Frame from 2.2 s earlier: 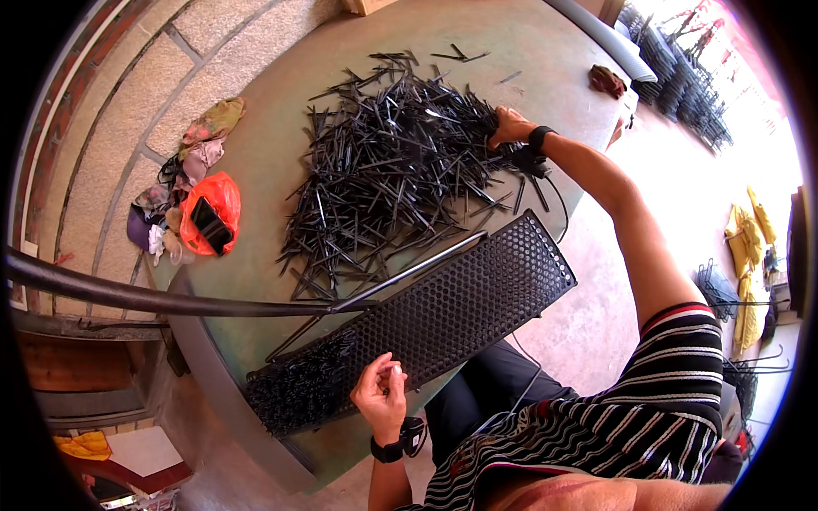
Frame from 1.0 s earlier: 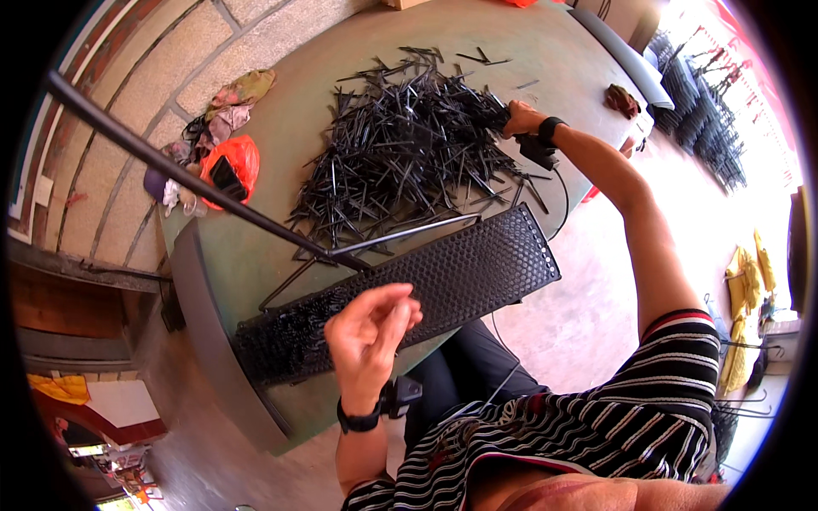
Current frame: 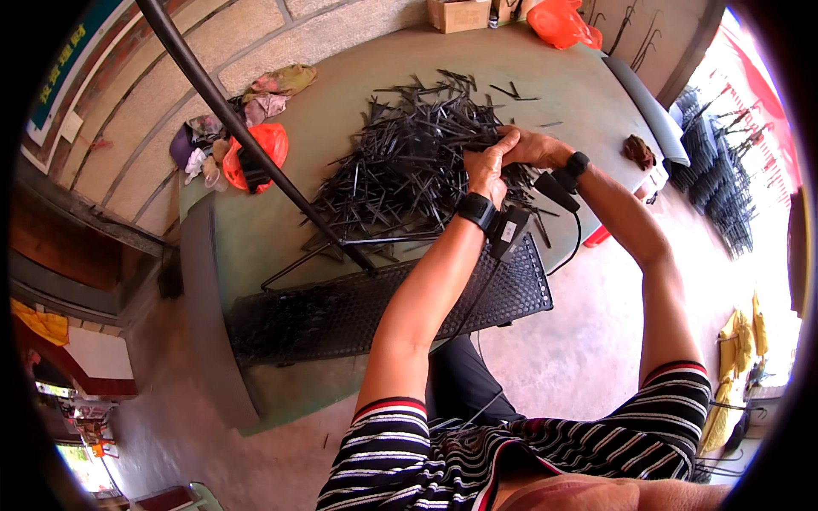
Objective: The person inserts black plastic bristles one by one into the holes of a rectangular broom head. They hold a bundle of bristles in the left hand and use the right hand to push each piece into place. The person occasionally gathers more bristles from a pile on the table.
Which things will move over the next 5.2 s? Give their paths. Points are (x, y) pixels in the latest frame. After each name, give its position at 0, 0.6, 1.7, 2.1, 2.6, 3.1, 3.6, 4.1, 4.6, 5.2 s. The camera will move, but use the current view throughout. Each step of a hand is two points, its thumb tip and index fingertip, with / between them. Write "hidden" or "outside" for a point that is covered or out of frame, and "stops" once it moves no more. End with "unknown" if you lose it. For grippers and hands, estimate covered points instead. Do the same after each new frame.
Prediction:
bundle of black plastic bristles: (489, 143) (460, 153) (471, 157) (454, 143) (467, 152) (496, 174) (501, 190) (491, 178) (460, 178) (408, 290)
left hand: (512, 130)/(501, 130) (440, 129)/(438, 130) (467, 135)/(461, 137) (446, 129)/(442, 129) (471, 134)/(470, 132) (510, 161)/(512, 165) (514, 177)/(514, 177) (488, 153)/(499, 160) (470, 158)/(467, 158) (435, 288)/(430, 266)
right hand: (492, 166)/(491, 154) (479, 176)/(473, 144) (489, 145)/(498, 164) (503, 133)/(491, 145) (505, 121)/(485, 149) (475, 117)/(459, 132) (493, 99)/(487, 109) (467, 141)/(471, 159) (549, 229)/(539, 231) (530, 346)/(519, 319)

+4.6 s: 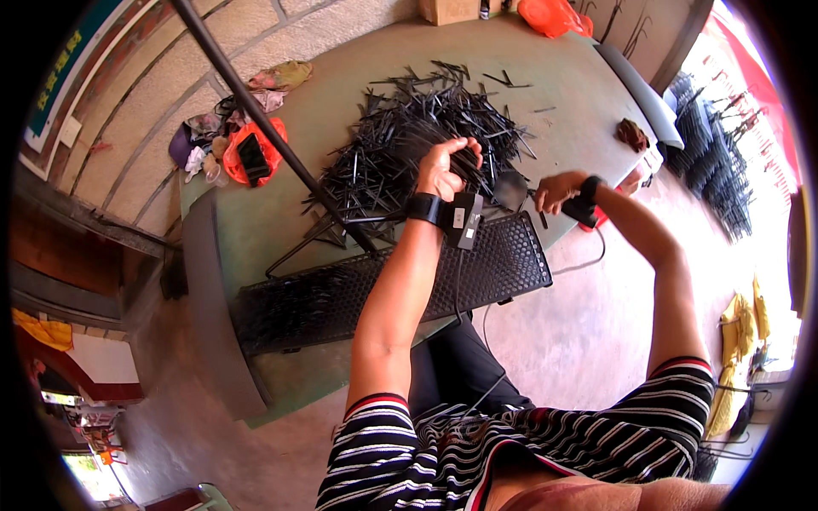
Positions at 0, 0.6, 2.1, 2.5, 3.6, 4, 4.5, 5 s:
bundle of black plastic bristles: (458, 160) (411, 264) (297, 369) (298, 361) (336, 405) (335, 400) (325, 389) (348, 390)
left hand: (466, 141)/(464, 141) (437, 261)/(431, 241) (317, 362)/(278, 354) (311, 359)/(296, 352) (355, 410)/(352, 395) (355, 409)/(353, 392) (330, 382)/(330, 373) (363, 393)/(362, 381)
right hand: (547, 210)/(537, 213) (531, 314)/(519, 288) (286, 392)/(283, 364) (298, 391)/(279, 345) (314, 363)/(321, 353) (306, 379)/(306, 368) (361, 419)/(339, 401) (324, 327)/(328, 329)

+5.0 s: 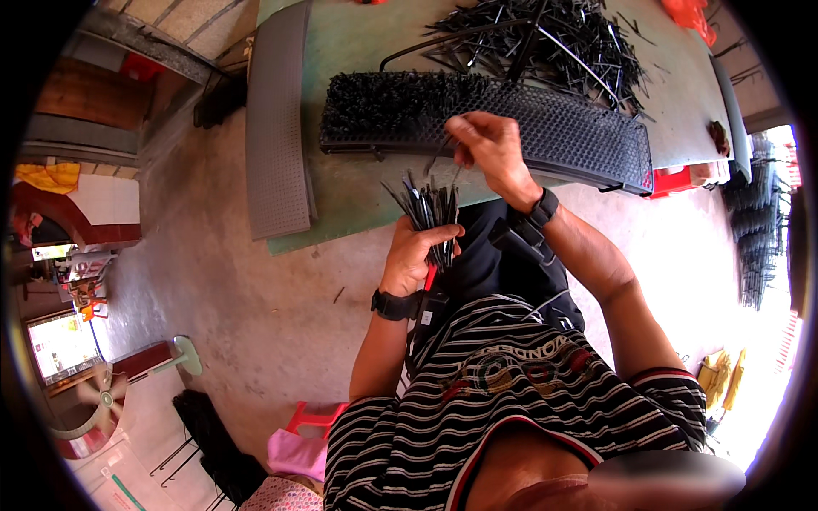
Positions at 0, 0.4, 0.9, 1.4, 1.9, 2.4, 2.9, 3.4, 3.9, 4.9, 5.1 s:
bundle of black plastic bristles: (433, 220) (427, 197) (438, 184) (434, 181) (433, 178) (437, 176) (434, 178) (442, 177) (449, 177) (426, 186) (423, 184)
single black plastic bristle: hidden hidden (476, 169) (480, 80) hidden hidden hidden hidden hidden hidden hidden
single black plastic bristle: hidden hidden hidden hidden hidden (479, 175) (474, 84) hidden hidden hidden hidden
left hand: (453, 227)/(453, 214) (443, 186)/(438, 174) (460, 184)/(454, 177) (459, 182)/(452, 173) (459, 178)/(452, 170) (463, 174)/(454, 166) (457, 178)/(451, 174) (467, 180)/(463, 167) (474, 181)/(476, 170) (447, 185)/(445, 175) (444, 182)/(442, 171)
right hand: (450, 129)/(447, 136) (464, 230)/(459, 201) (486, 131)/(482, 141) (481, 87)/(486, 74) (470, 89)/(470, 85) (475, 134)/(473, 131) (472, 91)/(477, 79) (462, 159)/(470, 167) (478, 157)/(483, 168) (475, 188)/(466, 169) (463, 147)/(459, 132)

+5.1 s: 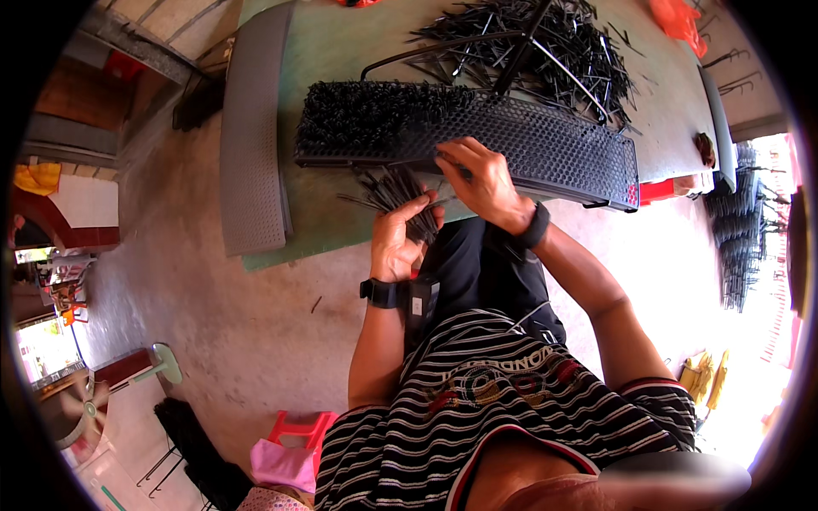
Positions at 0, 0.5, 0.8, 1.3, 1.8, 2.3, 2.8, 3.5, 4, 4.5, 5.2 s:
bundle of black plastic bristles: (403, 199) (388, 213) (356, 230) (362, 254) (403, 191) (385, 202) (391, 204) (388, 205) (387, 205) (395, 201) (388, 205)
single black plastic bristle: hidden hidden hidden (416, 191) (460, 150) (432, 119) hidden hidden hidden hidden hidden
single black plastic bristle: hidden hidden hidden (386, 230) (426, 165) (418, 180) (421, 168) (429, 114) hidden hidden hidden
left hand: (425, 198)/(423, 186) (409, 210)/(405, 199) (374, 224)/(371, 214) (386, 256)/(378, 240) (433, 194)/(423, 178) (417, 204)/(407, 192) (420, 206)/(408, 192) (415, 205)/(406, 195) (415, 203)/(406, 194) (422, 200)/(414, 191) (414, 203)/(405, 192)
right hand: (446, 163)/(442, 148) (431, 190)/(436, 170) (430, 211)/(431, 204) (447, 196)/(451, 190) (456, 132)/(458, 125) (432, 119)/(439, 107) (420, 118)/(429, 112) (432, 117)/(436, 102) (421, 121)/(423, 108) (431, 156)/(432, 151) (416, 140)/(415, 131)

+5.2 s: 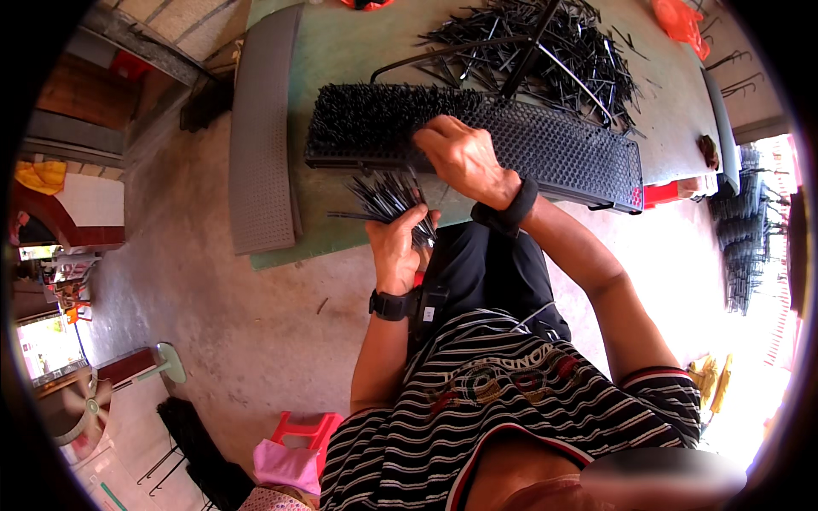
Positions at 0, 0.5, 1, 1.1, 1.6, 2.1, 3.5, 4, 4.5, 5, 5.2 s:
bundle of black plastic bristles: (396, 206) (402, 208) (397, 211) (397, 212) (415, 203) (438, 194) (453, 185) stops
single black plastic bristle: hidden hidden hidden hidden hidden hidden (486, 177) (524, 82) hidden hidden hidden
left hand: (423, 204)/(414, 193) (429, 208)/(422, 200) (423, 208)/(416, 202) (424, 209)/(417, 204) (442, 200)/(439, 193) (467, 201)/(462, 194) (483, 185)/(475, 175) (481, 192)/(470, 183) stops
right hand: (425, 142)/(424, 133) (434, 131)/(445, 118) (418, 136)/(423, 124) (417, 134)/(423, 124) (444, 183)/(444, 178) (514, 87)/(524, 80) (490, 156)/(484, 145) (519, 89)/(530, 74) (500, 92)/(506, 86) (526, 95)/(526, 90) (528, 86)/(536, 79)

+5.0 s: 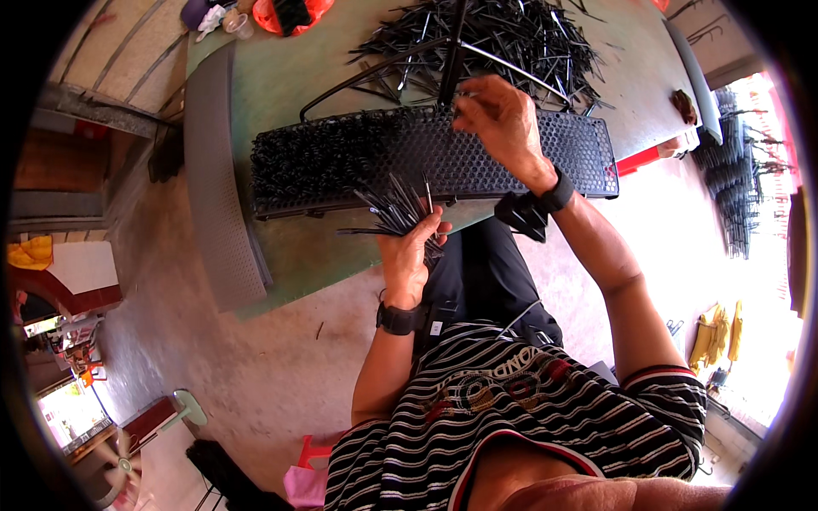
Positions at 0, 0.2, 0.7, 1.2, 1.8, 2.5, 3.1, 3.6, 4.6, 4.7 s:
bundle of black plastic bristles: (405, 215) (404, 215) (402, 216) (414, 213) (407, 216) (419, 217) (422, 216) (422, 217) (396, 221) (399, 220)
single black plastic bristle: hidden hidden hidden (450, 190) (459, 92) hidden hidden hidden hidden hidden
left hand: (440, 213)/(428, 203) (437, 214)/(427, 204) (433, 215)/(422, 204) (448, 218)/(439, 206) (439, 223)/(431, 211) (455, 224)/(445, 213) (452, 224)/(444, 216) (449, 225)/(444, 219) (428, 217)/(422, 209) (433, 218)/(427, 208)
right hand: (463, 101)/(463, 94) (465, 89)/(473, 79) (454, 89)/(459, 80) (446, 148)/(449, 155) (460, 95)/(464, 84) (468, 98)/(471, 84) (409, 166)/(409, 148) (442, 127)/(443, 120) (422, 201)/(425, 201) (424, 204)/(424, 202)

